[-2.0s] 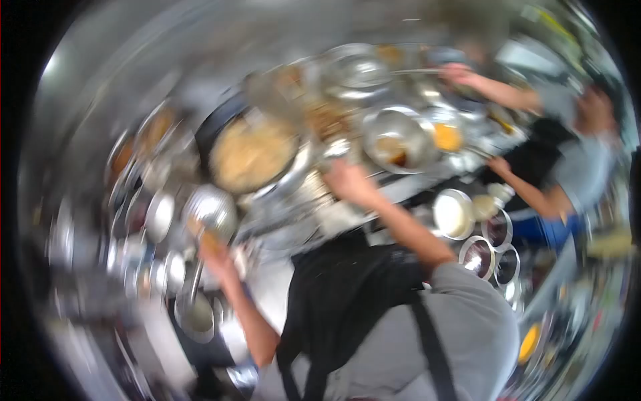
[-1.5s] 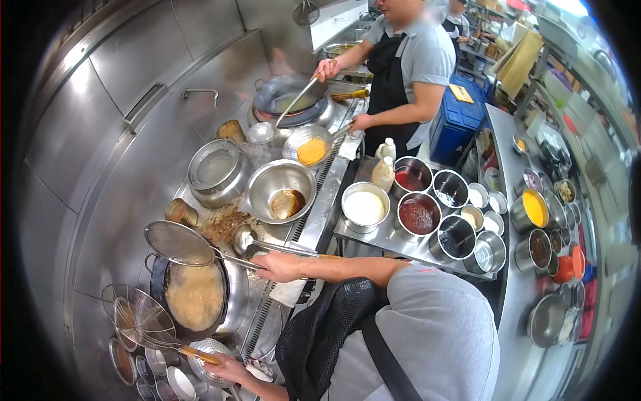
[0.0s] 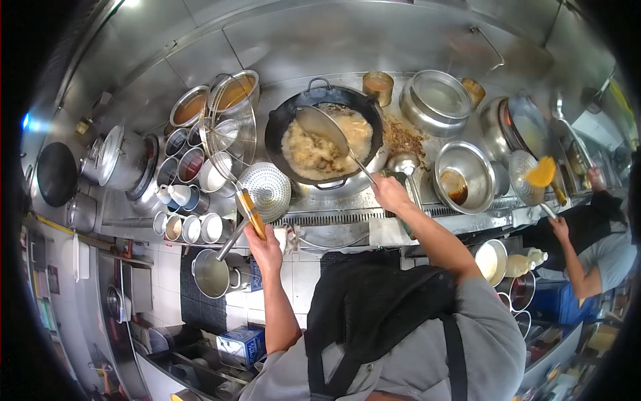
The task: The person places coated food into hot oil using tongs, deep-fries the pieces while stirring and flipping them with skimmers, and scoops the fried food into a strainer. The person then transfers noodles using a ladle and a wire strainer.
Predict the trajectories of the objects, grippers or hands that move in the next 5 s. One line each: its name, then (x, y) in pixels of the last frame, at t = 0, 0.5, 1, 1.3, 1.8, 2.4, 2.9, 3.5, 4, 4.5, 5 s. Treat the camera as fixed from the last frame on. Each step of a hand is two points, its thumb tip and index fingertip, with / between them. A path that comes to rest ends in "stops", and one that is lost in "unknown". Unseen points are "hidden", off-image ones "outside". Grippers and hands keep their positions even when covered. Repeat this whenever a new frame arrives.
wire spider strainer with wooden handle: (229, 135) (256, 130) (231, 147) (227, 147) (240, 139) (238, 143) (221, 154) (221, 159) (246, 140) (254, 135) (229, 152)
fine mesh skimmer with metal handle: (324, 132) (367, 89) (341, 106) (322, 93) (312, 124) (363, 96) (361, 98) (318, 97) (349, 121) (374, 98) (340, 108)
left hand: (268, 226)/(259, 222) (278, 214)/(269, 212) (266, 227)/(256, 224) (263, 229)/(254, 227) (270, 220)/(259, 216) (268, 224)/(259, 222) (260, 238)/(251, 235) (264, 242)/(255, 241) (274, 230)/(264, 226) (278, 226)/(268, 221) (265, 242)/(255, 238)
right hand: (373, 186)/(373, 182) (401, 155)/(402, 149) (368, 154)/(368, 159) (366, 146)/(368, 143) (355, 179)/(354, 177) (403, 171)/(405, 168) (397, 158)/(397, 155) (362, 159)/(363, 155) (396, 189)/(396, 184) (413, 176)/(416, 171) (374, 164)/(376, 160)

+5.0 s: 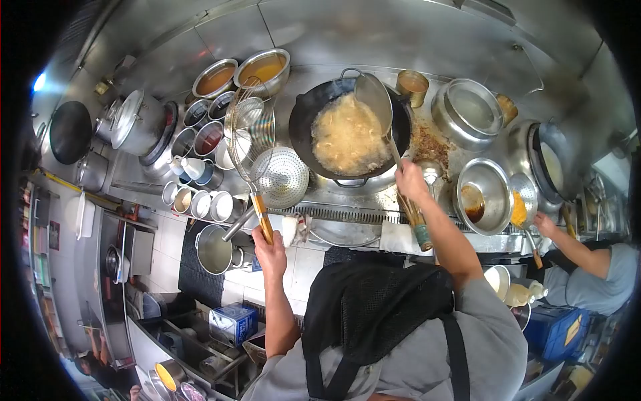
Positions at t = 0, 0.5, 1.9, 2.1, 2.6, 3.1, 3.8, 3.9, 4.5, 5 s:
wire spider strainer with wooden handle: (250, 135) (251, 138) (282, 124) (296, 125) (282, 132) (245, 156) (266, 141) (270, 137) (290, 119) (316, 114)
fine mesh skimmer with metal handle: (374, 105) (392, 91) (433, 130) (443, 136) (436, 133) (411, 128) (362, 122) (343, 133) (405, 92) (364, 107)
left hand: (276, 233)/(265, 228) (277, 231)/(267, 226) (292, 224)/(283, 216) (301, 222)/(292, 215) (294, 233)/(287, 229) (278, 248)/(271, 248) (286, 241)/(278, 236) (287, 236)/(279, 231) (298, 207)/(289, 201) (312, 191)/(303, 184)
right hand: (399, 170)/(402, 166) (418, 169)/(418, 161) (439, 219)/(437, 215) (445, 225)/(444, 218) (444, 226)/(441, 221) (428, 224)/(428, 215) (398, 211)/(396, 205) (387, 207)/(384, 201) (434, 172)/(435, 168) (390, 157)/(390, 160)

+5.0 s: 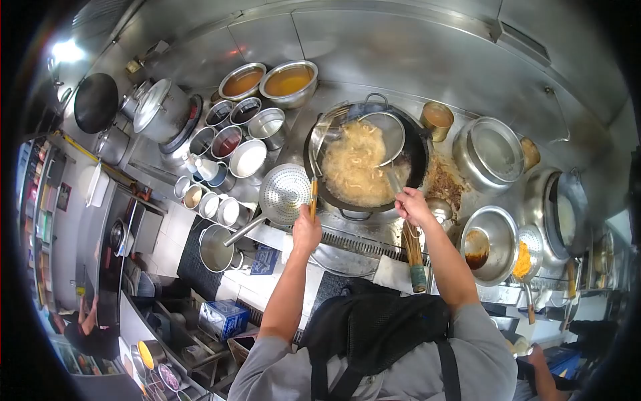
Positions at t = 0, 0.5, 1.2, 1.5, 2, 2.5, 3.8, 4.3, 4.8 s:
wire spider strainer with wooden handle: (330, 140) (307, 134) (298, 140) (295, 139) (319, 131) (342, 146) (314, 132) (447, 116) (478, 195)
fine mesh skimmer with metal handle: (381, 140) (361, 140) (346, 171) (356, 160) (415, 147) (385, 143) (458, 173) (469, 160) (521, 219)
left hand: (314, 217)/(307, 210) (303, 221)/(294, 213) (295, 234)/(286, 227) (292, 233)/(282, 226) (305, 210)/(298, 202) (322, 217)/(314, 209) (304, 231)/(296, 221) (388, 205)/(388, 191) (427, 267)/(427, 257)
right hand: (398, 196)/(398, 199) (397, 214)/(396, 210) (386, 261)/(387, 255) (391, 248)/(393, 241) (426, 216)/(427, 215) (396, 208)/(394, 209) (460, 230)/(464, 228) (464, 261)/(473, 247) (470, 312)/(473, 308)

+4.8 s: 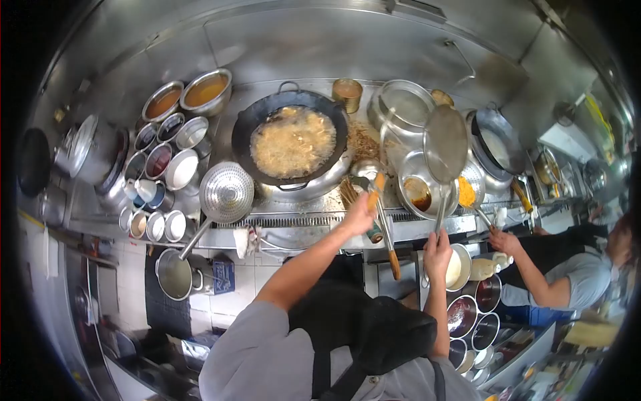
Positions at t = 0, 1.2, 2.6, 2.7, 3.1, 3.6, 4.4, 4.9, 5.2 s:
wire spider strainer with wooden handle: (401, 140) (425, 191) stops
fine mesh skimmer with metal handle: (446, 144) (437, 188) stops
right hand: (432, 233)/(434, 230) (406, 258)/(395, 265) outside outside outside outside (164, 380)/(139, 334) (226, 384)/(207, 330) (310, 353)/(292, 326)

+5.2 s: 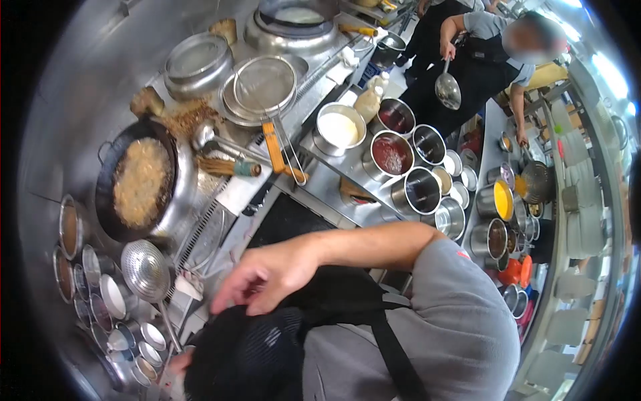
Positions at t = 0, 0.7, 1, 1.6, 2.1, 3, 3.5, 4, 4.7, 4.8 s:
left hand: (234, 358)/(222, 345) (274, 218)/(263, 206) (277, 204)/(264, 190) (289, 294)/(281, 297) (271, 253)/(268, 251) (271, 148)/(275, 149) (275, 147)/(280, 151) (270, 234)/(270, 241) (276, 219)/(277, 224) (278, 224)/(278, 228)
right hand: (256, 321)/(220, 314) (398, 281)/(399, 279) (399, 291)/(395, 291) (404, 263)/(403, 262) (344, 214)/(337, 209) (287, 161)/(281, 166) (313, 168)/(308, 174) (397, 266)/(398, 269) (392, 239)/(389, 239) (393, 246)/(390, 248)

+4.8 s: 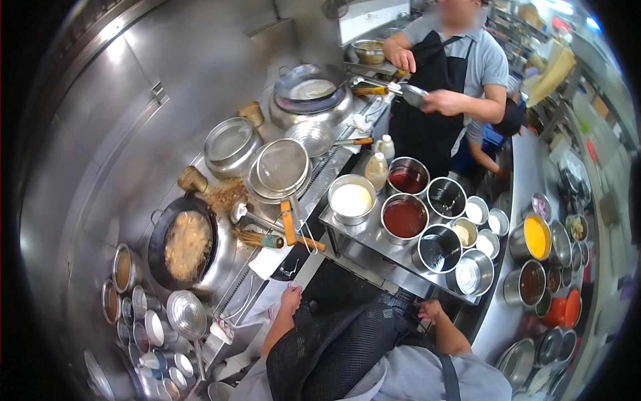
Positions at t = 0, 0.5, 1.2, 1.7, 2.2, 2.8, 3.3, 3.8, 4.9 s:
wire spider strainer with wooden handle: (279, 175) (279, 175) (279, 175) (279, 175) (279, 175) (248, 177) (132, 261) (153, 261) (150, 271)
fine mesh skimmer with metal handle: (283, 165) (283, 165) (283, 165) (283, 165) (283, 165) (277, 140) (184, 222) (198, 207) (170, 242)
left hand: (301, 288)/(302, 292) (296, 312)/(297, 321) (293, 313)/(297, 319) (293, 310)/(297, 316) (267, 267)/(275, 268) (244, 238)/(246, 234) (169, 313)/(160, 308) (182, 308)/(171, 305) (190, 300)/(179, 303)
right hand: (419, 306)/(417, 308) (423, 294)/(422, 295) (412, 301)/(412, 303) (395, 290)/(395, 289) (354, 261)/(356, 269) (290, 227)/(289, 228) (214, 259)/(212, 254) (221, 237)/(219, 238) (219, 245)/(215, 244)

